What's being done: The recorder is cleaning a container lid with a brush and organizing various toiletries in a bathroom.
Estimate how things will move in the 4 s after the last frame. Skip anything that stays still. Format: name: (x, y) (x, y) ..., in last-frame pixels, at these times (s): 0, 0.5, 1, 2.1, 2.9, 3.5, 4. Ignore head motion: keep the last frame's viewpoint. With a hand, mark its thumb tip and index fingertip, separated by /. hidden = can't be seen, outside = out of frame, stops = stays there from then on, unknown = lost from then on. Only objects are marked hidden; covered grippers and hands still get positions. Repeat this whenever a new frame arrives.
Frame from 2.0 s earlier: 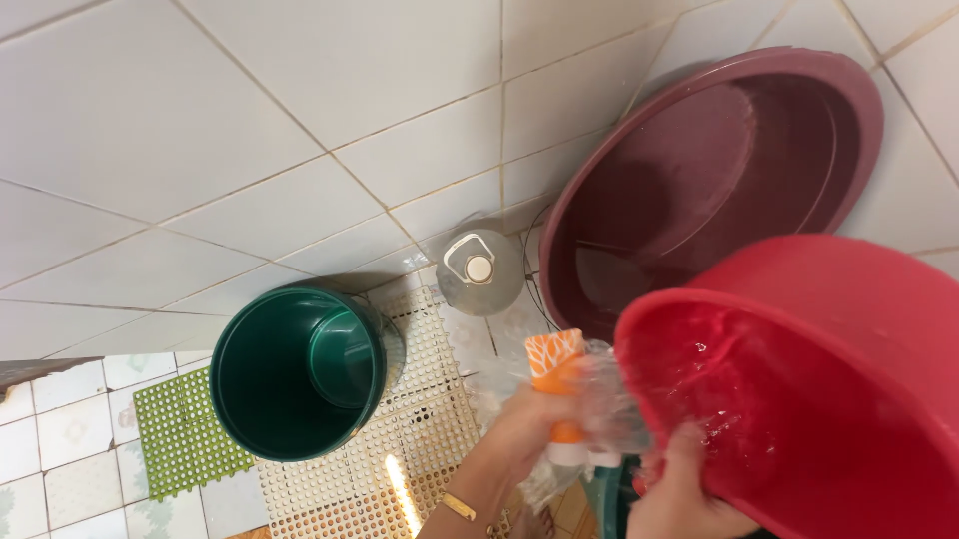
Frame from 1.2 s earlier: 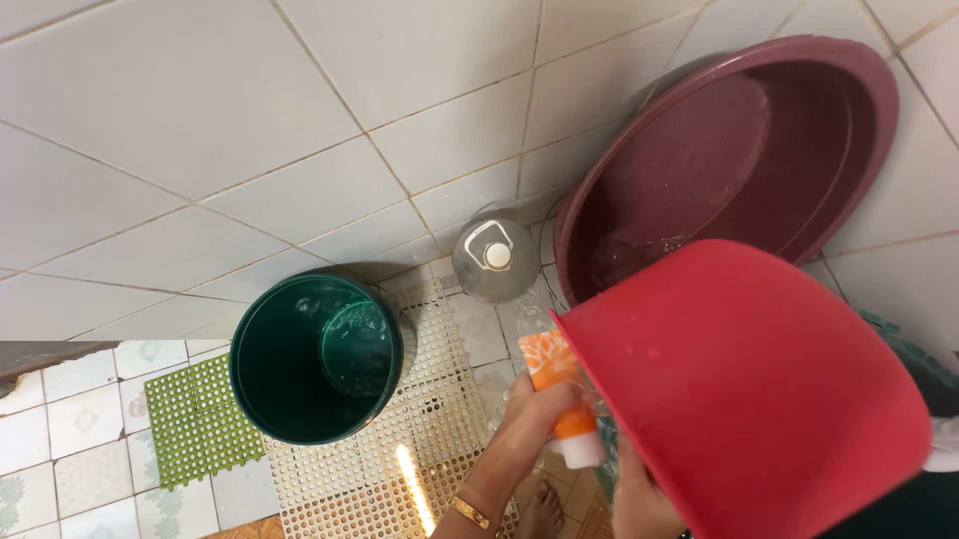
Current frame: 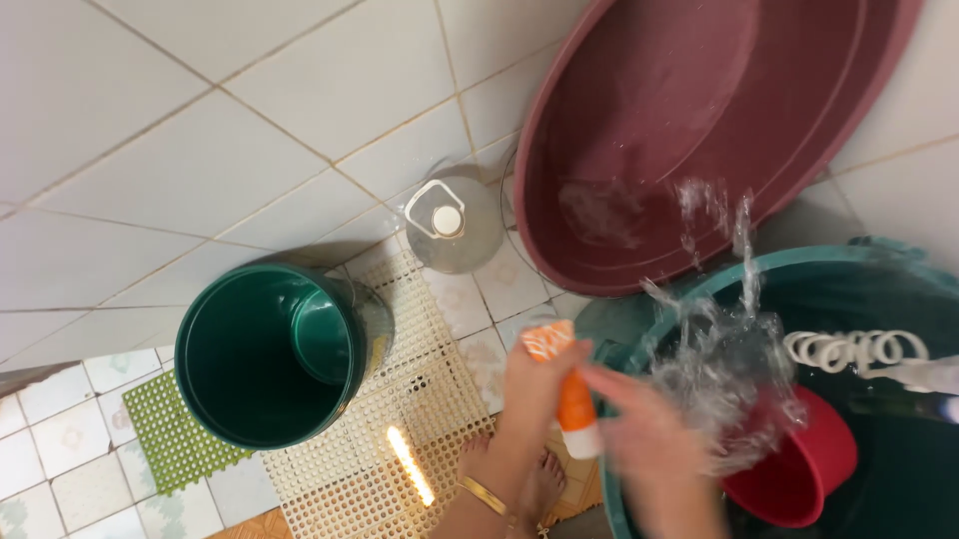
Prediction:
orange tube with white cap: (566, 386) (644, 346) (723, 482) hidden hidden hidden hidden
small clear pink bottle: (535, 406) (544, 404) (494, 473) hidden hidden hidden hidden
left hand: (580, 339)/(561, 331) (562, 375)/(570, 343) (534, 454)/(546, 391) unknown
right hand: (611, 418)/(609, 375) (626, 357)/(606, 340) (687, 518)/(731, 410) unknown

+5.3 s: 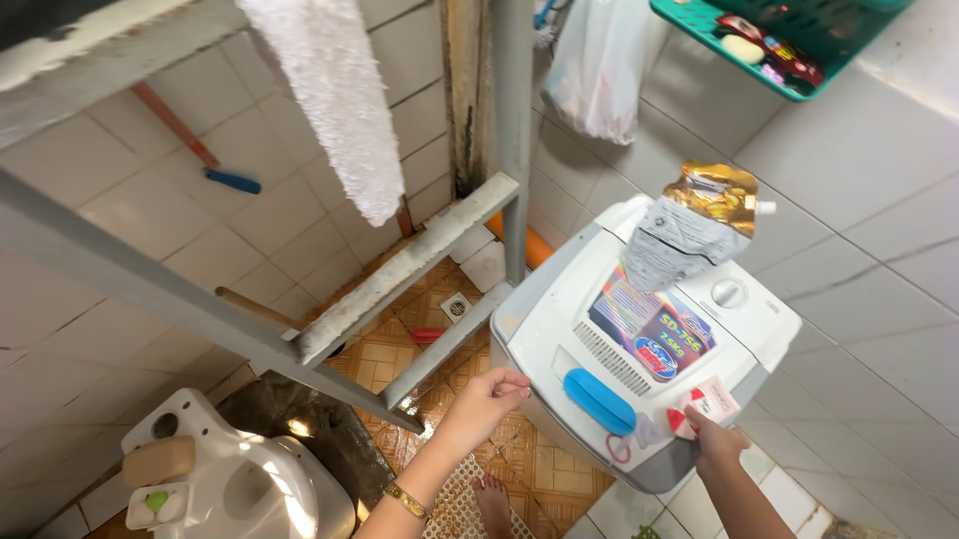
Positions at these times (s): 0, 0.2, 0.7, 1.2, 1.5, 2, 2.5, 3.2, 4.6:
pink Pond's tube with red cap: (704, 409) (712, 383) (392, 382) outside hidden outside hidden outside hidden
left hand: (526, 396)/(528, 386) (530, 400)/(531, 391) (381, 424)/(379, 416) outside outside unknown
right hand: (693, 409)/(721, 417) (698, 393)/(704, 389) (407, 402)/(402, 389) outside unknown

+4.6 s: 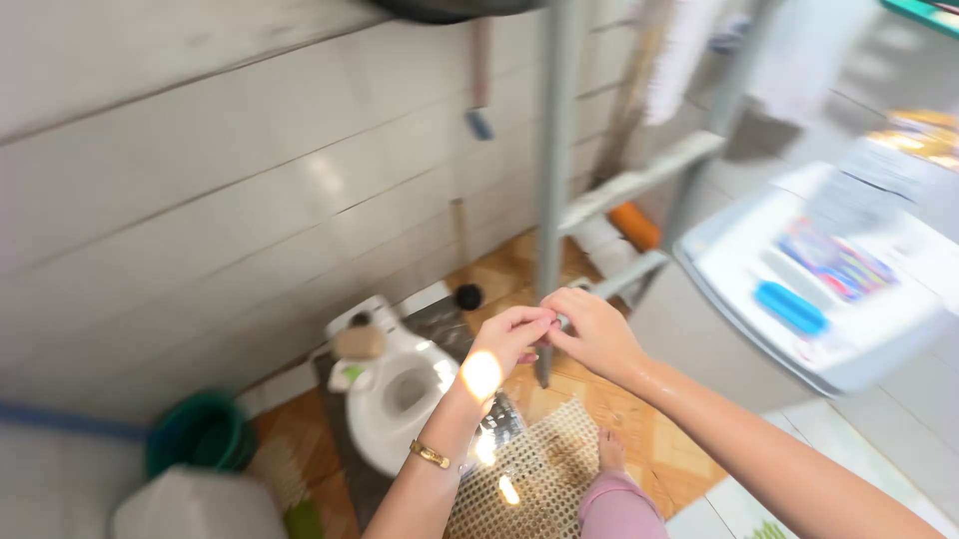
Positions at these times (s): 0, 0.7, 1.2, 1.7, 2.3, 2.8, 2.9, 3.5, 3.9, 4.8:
small white scrap of packaging: hidden (812, 349) (879, 328) (843, 24) (802, 34) (777, 39) hidden hidden hidden hidden
left hand: (543, 320)/(552, 322) (774, 286)/(769, 288) (789, 278)/(787, 282) (797, 78)/(799, 84) (734, 95)/(740, 101) (750, 100)/(755, 108) (751, 98)/(755, 106) (762, 85)/(766, 94) (752, 111)/(757, 121) (694, 223)/(696, 232)
right hand: (546, 331)/(547, 318) (782, 364)/(820, 326) (874, 331)/(881, 335) (828, 31)/(832, 35) (807, 25)/(805, 23) (793, 30)/(789, 29) (797, 35)/(795, 37) (830, 11)/(824, 14) (787, 106)/(791, 101) (741, 241)/(736, 224)

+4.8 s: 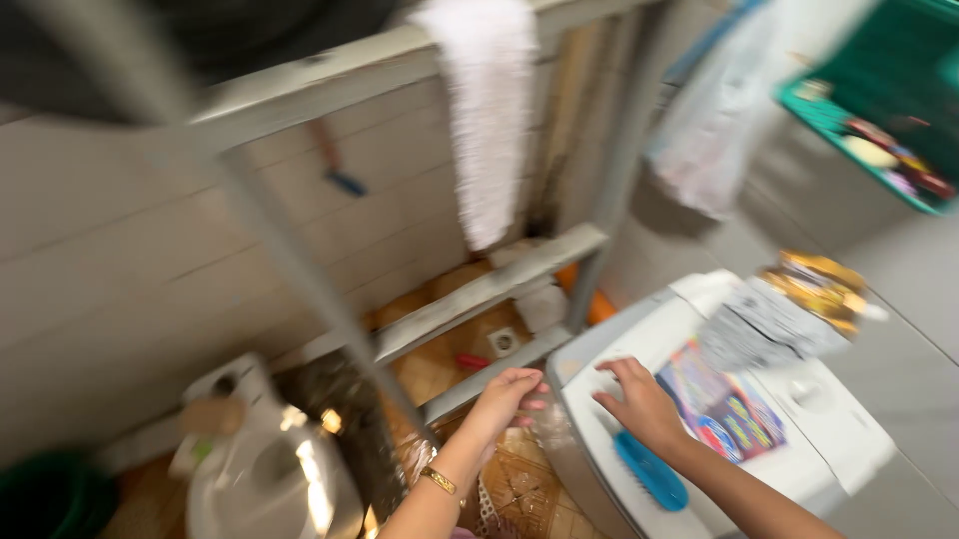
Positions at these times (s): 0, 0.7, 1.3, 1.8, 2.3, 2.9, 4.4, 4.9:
left hand: (533, 376)/(541, 381) outside outside outside outside outside outside outside
right hand: (596, 396)/(599, 367) outside outside outside outside outside outside outside

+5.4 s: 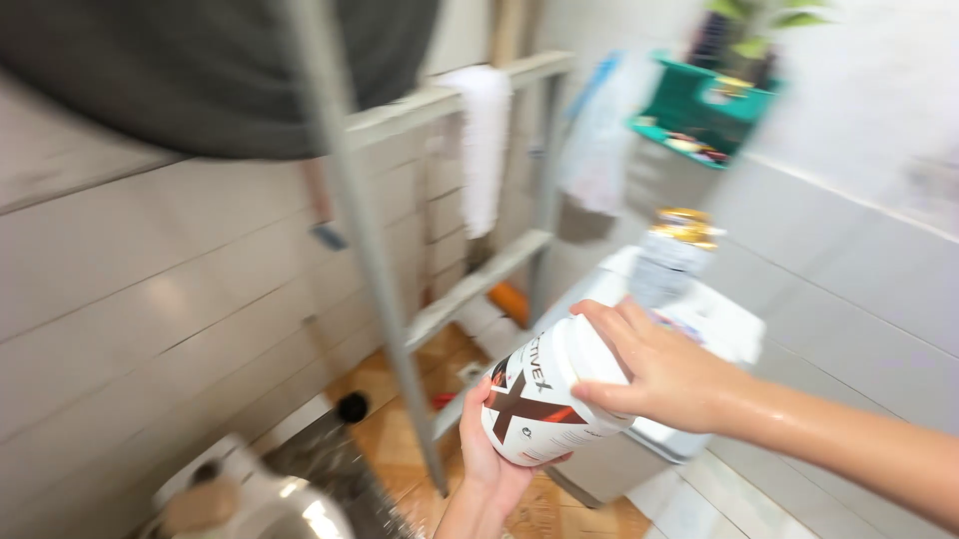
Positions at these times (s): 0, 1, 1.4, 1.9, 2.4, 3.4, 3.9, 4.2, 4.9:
white ActiveX jar: (551, 397) (696, 248) (672, 284) (656, 314) (669, 298) (634, 293) (646, 274) (645, 276) (646, 282)
round white jar lid: (602, 367) (740, 242) (709, 275) (721, 307) (716, 298) (705, 281) stops
blue scrub brush: hidden (628, 378) (628, 378) (628, 378) (628, 378) (628, 378) (628, 378) (628, 367) (677, 306)
left hand: (484, 376)/(536, 368) (648, 245)/(664, 248) (631, 282)/(666, 299) (617, 295)/(647, 310) (630, 289)/(661, 301) (638, 310)/(609, 301) (653, 311)/(623, 257) (633, 316)/(625, 254) (646, 316)/(626, 269)
right hand: (574, 394)/(575, 311) (733, 235)/(742, 223) (733, 326)/(686, 297) (716, 300)/(701, 298) (683, 326)/(692, 303) (628, 314)/(650, 295) (620, 385)/(637, 358) (622, 396)/(636, 373) (657, 313)/(691, 303)

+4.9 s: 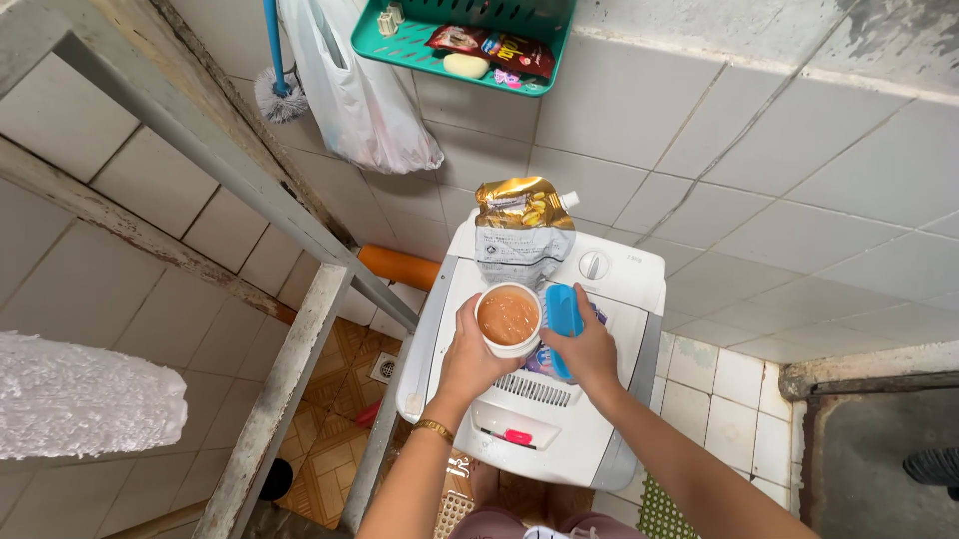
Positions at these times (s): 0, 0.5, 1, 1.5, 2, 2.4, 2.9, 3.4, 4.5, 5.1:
white ActiveX jar: (508, 322) (509, 320) (519, 323) (526, 318) (541, 323) (538, 319) (536, 323) (523, 326) (528, 316) (537, 314)
blue scrub brush: (562, 323) (561, 343) (568, 366) (570, 368) (591, 350) (582, 354) (606, 366) (572, 354) (585, 337) (595, 327)
left hand: (526, 363)/(477, 293) (534, 359)/(477, 299) (533, 367)/(485, 313) (514, 363)/(516, 279) (547, 367)/(506, 295) (543, 365)/(503, 296) (524, 279)/(527, 274) (500, 296)/(498, 299) (511, 321)/(490, 318) (515, 318)/(503, 324)
right hand: (540, 339)/(580, 290) (540, 363)/(578, 306) (547, 372)/(592, 317) (550, 375)/(595, 323) (570, 360)/(617, 316) (560, 367)/(612, 324) (580, 375)/(630, 330) (547, 364)/(597, 317) (564, 352)/(611, 300) (568, 335)/(617, 295)

